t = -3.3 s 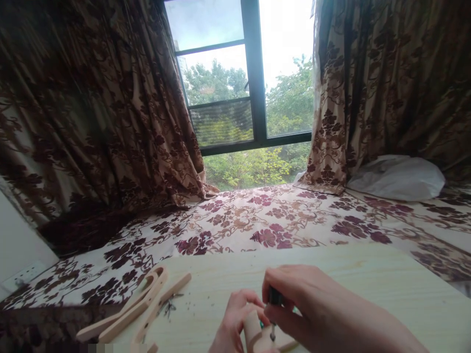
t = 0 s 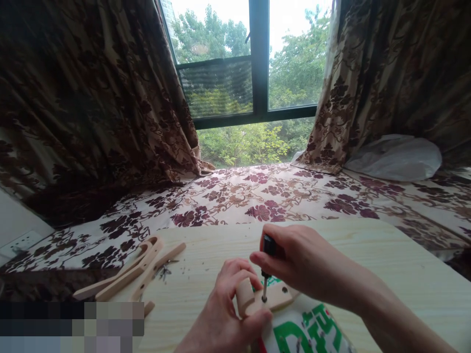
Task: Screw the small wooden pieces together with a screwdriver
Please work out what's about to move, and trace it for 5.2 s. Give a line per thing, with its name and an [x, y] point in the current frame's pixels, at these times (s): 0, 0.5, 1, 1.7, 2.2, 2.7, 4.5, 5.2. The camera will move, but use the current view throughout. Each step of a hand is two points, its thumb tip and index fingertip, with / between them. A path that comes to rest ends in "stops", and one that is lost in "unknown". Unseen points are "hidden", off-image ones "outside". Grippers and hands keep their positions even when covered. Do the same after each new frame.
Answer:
small black-handled screwdriver: [268, 259] [268, 255] [267, 269] [265, 270] [265, 271] [264, 271] [281, 265] [285, 270]
right hand: [257, 255]/[272, 260] [258, 248]/[273, 255] [268, 280]/[275, 289] [270, 273]/[276, 274] [265, 268]/[277, 271] [267, 273]/[280, 282] [291, 277]/[294, 291] [310, 273]/[306, 283]

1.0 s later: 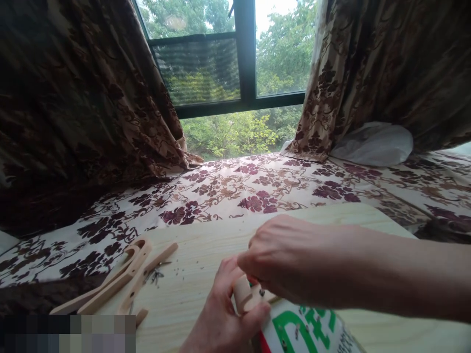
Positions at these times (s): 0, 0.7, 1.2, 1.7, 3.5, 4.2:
small black-handled screwdriver: [266, 270] [265, 271] [264, 272] [263, 272] [281, 265] [285, 269]
small wooden hook piece: [260, 293] [257, 293] [257, 296] hidden [263, 302] [264, 301]
right hand: [268, 282]/[276, 291] [270, 274]/[276, 275] [264, 269]/[277, 271] [266, 273]/[280, 282] [292, 277]/[296, 291] [310, 270]/[307, 282]

